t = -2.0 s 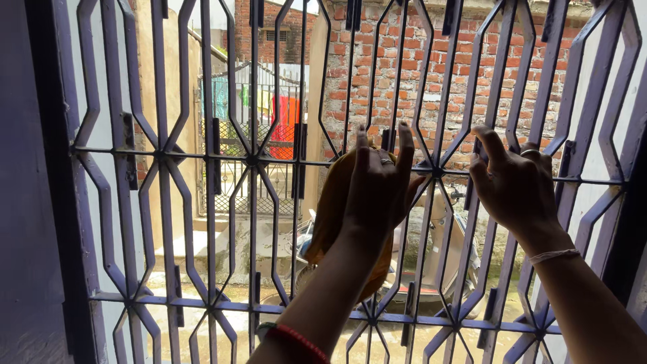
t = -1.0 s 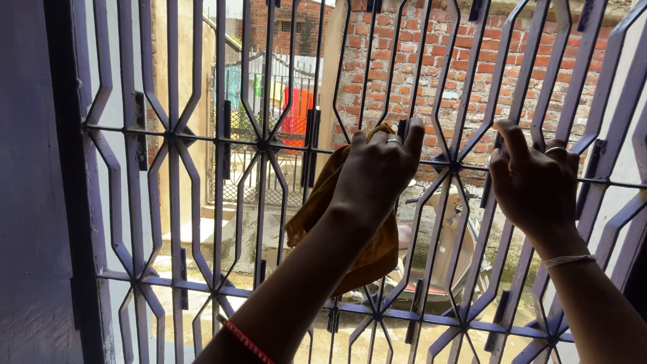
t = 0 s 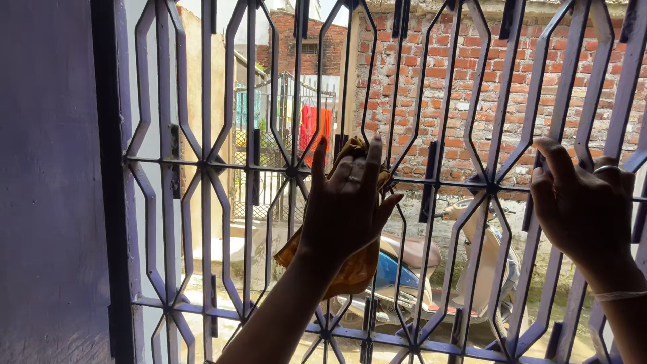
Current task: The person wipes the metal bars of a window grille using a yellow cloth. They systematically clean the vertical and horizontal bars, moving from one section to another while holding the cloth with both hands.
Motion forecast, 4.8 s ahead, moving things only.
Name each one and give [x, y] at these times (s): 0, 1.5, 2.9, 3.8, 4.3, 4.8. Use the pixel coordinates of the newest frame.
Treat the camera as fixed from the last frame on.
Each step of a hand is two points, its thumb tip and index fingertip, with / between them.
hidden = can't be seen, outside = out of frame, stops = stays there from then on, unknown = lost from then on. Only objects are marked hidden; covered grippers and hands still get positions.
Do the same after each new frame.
yellow cloth: [346, 238] [330, 219] [310, 213] [343, 246] [333, 252] [288, 235]
left hand: [404, 193]/[376, 143] [327, 156]/[319, 141] [295, 155]/[284, 124] [388, 172]/[355, 137] [363, 187]/[361, 157] [323, 177]/[326, 135]
right hand: [546, 176]/[540, 151] [545, 176]/[546, 161] [548, 176]/[547, 159] [428, 178]/[460, 195] [432, 179]/[458, 187] [441, 178]/[465, 184]

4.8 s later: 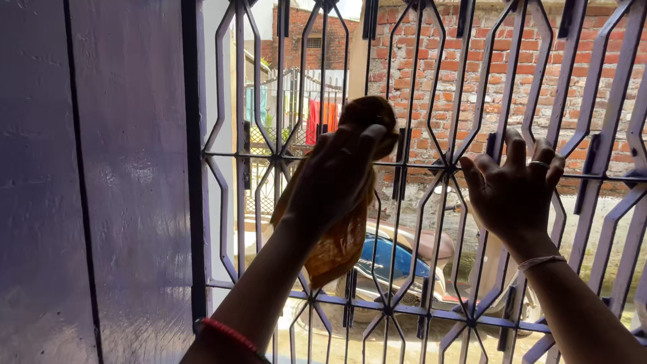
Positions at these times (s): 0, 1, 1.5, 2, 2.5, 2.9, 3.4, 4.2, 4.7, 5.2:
yellow cloth: [339, 212] [338, 218] [333, 223] [322, 224] [276, 223] [290, 217] [275, 208] [302, 174] [309, 164] [307, 180]
left hand: [365, 165]/[372, 130] [367, 159]/[347, 129] [359, 160]/[355, 137] [342, 178]/[345, 152] [280, 178]/[277, 159] [343, 148]/[310, 140] [309, 175]/[306, 142] [295, 118]/[279, 101] [313, 159]/[316, 139] [305, 141]/[312, 137]
right hand: [463, 166]/[483, 171] [470, 168]/[491, 170] [477, 173]/[498, 180] [479, 176]/[500, 175] [481, 172]/[500, 171] [483, 171]/[502, 166] [481, 171]/[499, 168] [482, 171]/[498, 173] [486, 174]/[503, 176] [487, 172]/[505, 172]

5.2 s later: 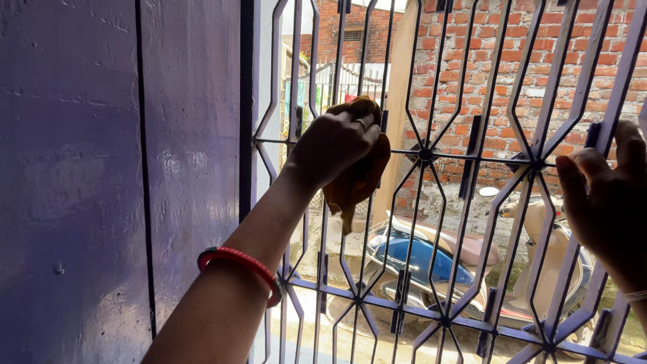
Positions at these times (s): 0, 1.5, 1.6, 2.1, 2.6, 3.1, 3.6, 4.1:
yellow cloth: [359, 170] [385, 162] [388, 175] [390, 186] [391, 184] [389, 180] [412, 219] [469, 237]
left hand: [360, 128]/[367, 125] [370, 129]/[385, 115] [384, 139]/[396, 124] [405, 148]/[398, 140] [414, 151]/[404, 139] [404, 156]/[413, 139] [410, 186]/[407, 153] [460, 212]/[468, 203]
right hand: [567, 168]/[588, 169] [562, 168]/[585, 172] [561, 168]/[583, 172] [560, 170]/[581, 171] [561, 169]/[586, 172] [570, 172]/[589, 172] [548, 182]/[581, 164] [456, 235]/[478, 204]

